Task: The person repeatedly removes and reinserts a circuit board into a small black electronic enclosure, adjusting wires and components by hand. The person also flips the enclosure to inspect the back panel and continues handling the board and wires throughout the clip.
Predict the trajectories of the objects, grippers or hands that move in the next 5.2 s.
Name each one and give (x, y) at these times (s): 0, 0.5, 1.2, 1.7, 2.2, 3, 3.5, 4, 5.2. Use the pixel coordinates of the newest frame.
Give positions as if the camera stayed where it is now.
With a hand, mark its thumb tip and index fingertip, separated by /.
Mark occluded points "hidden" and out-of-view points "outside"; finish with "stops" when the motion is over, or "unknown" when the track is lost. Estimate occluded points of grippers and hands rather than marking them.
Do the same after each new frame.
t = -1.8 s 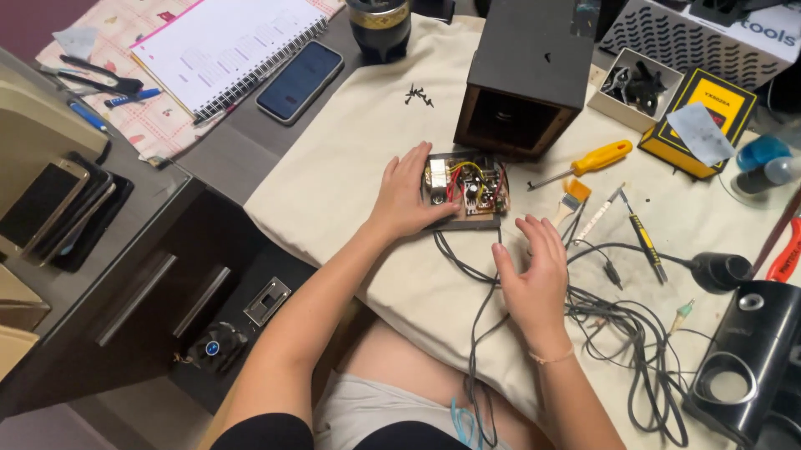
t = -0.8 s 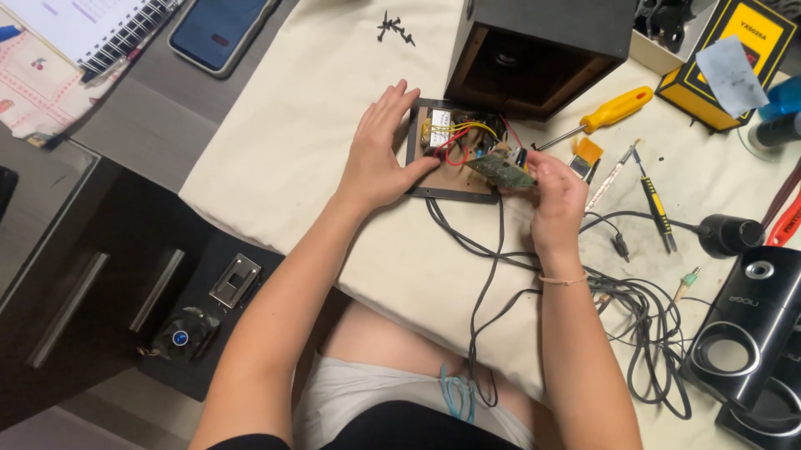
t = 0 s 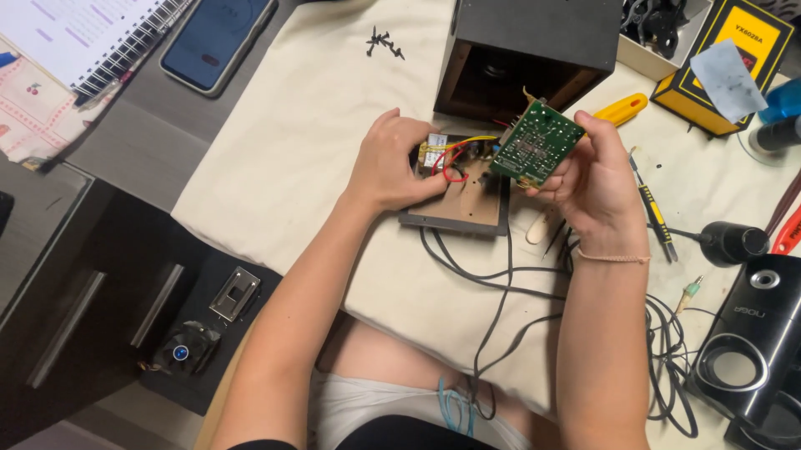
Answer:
small circuit board with components: (537, 145) (534, 195) (499, 198) (498, 191) (506, 188) (504, 188) (499, 179) (497, 176) (493, 186)
left hand: (450, 175)/(436, 141) (439, 186)/(413, 170) (451, 198)/(469, 141) (454, 201)/(477, 148) (454, 195)/(475, 142) (482, 187)/(480, 133) (455, 175)/(475, 128) (447, 174)/(481, 134) (440, 183)/(485, 132)
right hand: (579, 118)/(549, 148) (568, 150)/(544, 154) (527, 227)/(527, 164) (525, 218)/(525, 154) (515, 227)/(541, 177) (483, 221)/(533, 186) (479, 203)/(529, 180) (523, 212)/(542, 172) (489, 213)/(508, 158)

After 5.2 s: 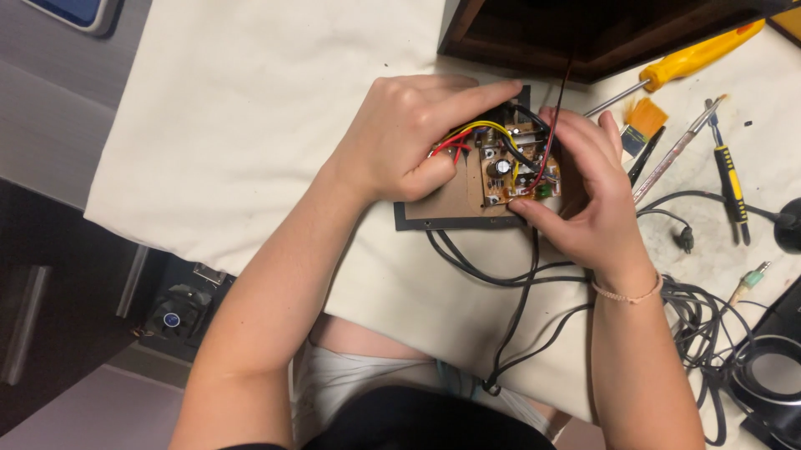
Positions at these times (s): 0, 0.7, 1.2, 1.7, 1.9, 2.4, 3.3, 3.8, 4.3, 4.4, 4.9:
small circuit board with components: (519, 165) (518, 166) (519, 166) (532, 174) (544, 192) (542, 179) (529, 184) (528, 184) (527, 184) (526, 184) (519, 178)
right hand: (511, 202)/(543, 123) (523, 201)/(542, 126) (524, 198)/(544, 122) (570, 197)/(577, 131) (612, 143)/(582, 202) (560, 230)/(580, 177) (553, 232)/(573, 183) (552, 227)/(567, 182) (551, 228)/(571, 182) (552, 227)/(567, 182) (551, 167)/(560, 163)

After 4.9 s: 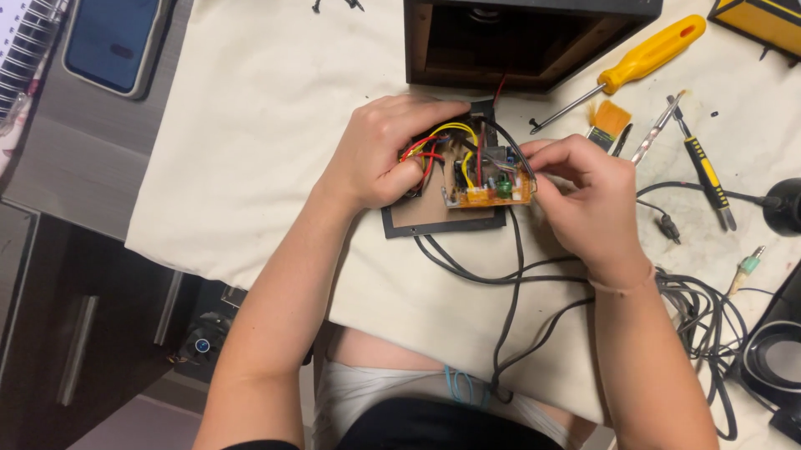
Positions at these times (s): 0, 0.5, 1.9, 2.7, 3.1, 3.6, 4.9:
small circuit board with components: (489, 181) (493, 182) (487, 185) (487, 196) (494, 190) (487, 189) (465, 194)
right hand: (522, 170)/(528, 165) (536, 176)/(567, 133) (525, 196)/(516, 140) (532, 191)/(524, 141) (507, 217)/(508, 156) (504, 212)/(494, 155) (460, 252)/(495, 151)

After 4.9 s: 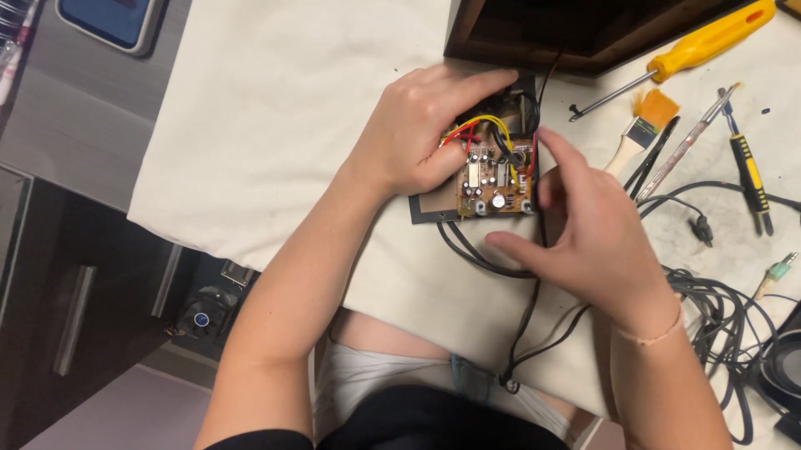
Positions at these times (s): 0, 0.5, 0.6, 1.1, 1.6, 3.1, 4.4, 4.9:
small circuit board with components: (498, 179) (504, 176) (506, 175) (499, 178) (497, 174) (503, 149) (552, 204) (532, 187)
black speaker back panel with transformer: (474, 154) (474, 153) (475, 153) (475, 153) (475, 153) (472, 166) (514, 211) (488, 170)
left hand: (464, 147)/(511, 79) (464, 147)/(511, 82) (465, 146)/(513, 83) (466, 142)/(510, 79) (466, 145)/(517, 74) (440, 114)/(484, 107) (498, 153)/(519, 102) (485, 165)/(509, 108)
right hand: (491, 241)/(535, 134) (521, 212)/(537, 136) (521, 209)/(533, 133) (510, 213)/(534, 138) (508, 200)/(534, 134) (545, 154)/(561, 146) (616, 200)/(608, 211) (576, 222)/(596, 197)

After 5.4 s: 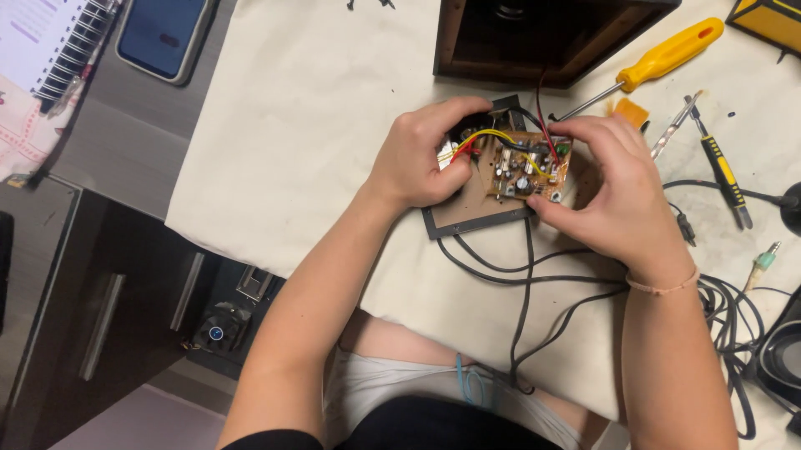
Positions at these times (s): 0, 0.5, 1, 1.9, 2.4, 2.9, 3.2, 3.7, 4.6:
small circuit board with components: (531, 169) (525, 165) (516, 168) (512, 168) (518, 173) stops
left hand: (457, 161)/(488, 110) (448, 149)/(481, 113) (457, 139)/(445, 130) (451, 158)/(452, 136) (452, 154)/(463, 135) (450, 149)/(460, 130) (449, 148)/(460, 129) (451, 148)/(459, 131) (455, 160)/(464, 140)
right hand: (532, 196)/(551, 131) (512, 217)/(563, 158) (522, 201)/(558, 150) (511, 203)/(527, 127) (400, 408)/(385, 386) (385, 300)/(384, 291) (399, 290)/(402, 274) (445, 282)/(452, 258) (606, 373)/(595, 340)

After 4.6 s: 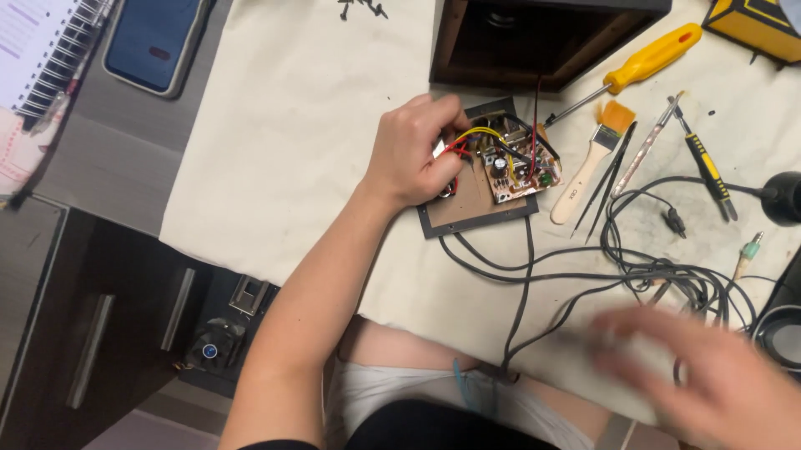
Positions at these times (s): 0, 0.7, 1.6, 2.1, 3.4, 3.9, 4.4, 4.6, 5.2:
small circuit board with components: (519, 167) (510, 159) (500, 158) (501, 158) (509, 162) (518, 156) (519, 157) (514, 160) hidden
black speaker back panel with transformer: (472, 171) (466, 160) (463, 156) (467, 153) (469, 154) (473, 155) (477, 154) (475, 156) (482, 130)
left hand: (448, 158)/(455, 137) (442, 149)/(452, 134) (447, 157)/(450, 132) (460, 136)/(455, 131) (481, 147)/(453, 127) (474, 184)/(486, 115) (478, 184)/(483, 113) (470, 180)/(481, 113) (396, 89)/(465, 68)
right hand: (604, 360)/(591, 328) (523, 194)/(523, 129) (512, 197)/(515, 129) (506, 197)/(518, 125) (504, 202)/(518, 138) (512, 197)/(522, 135) (508, 229)/(518, 128) (508, 205)/(532, 133) (545, 85)/(546, 82)

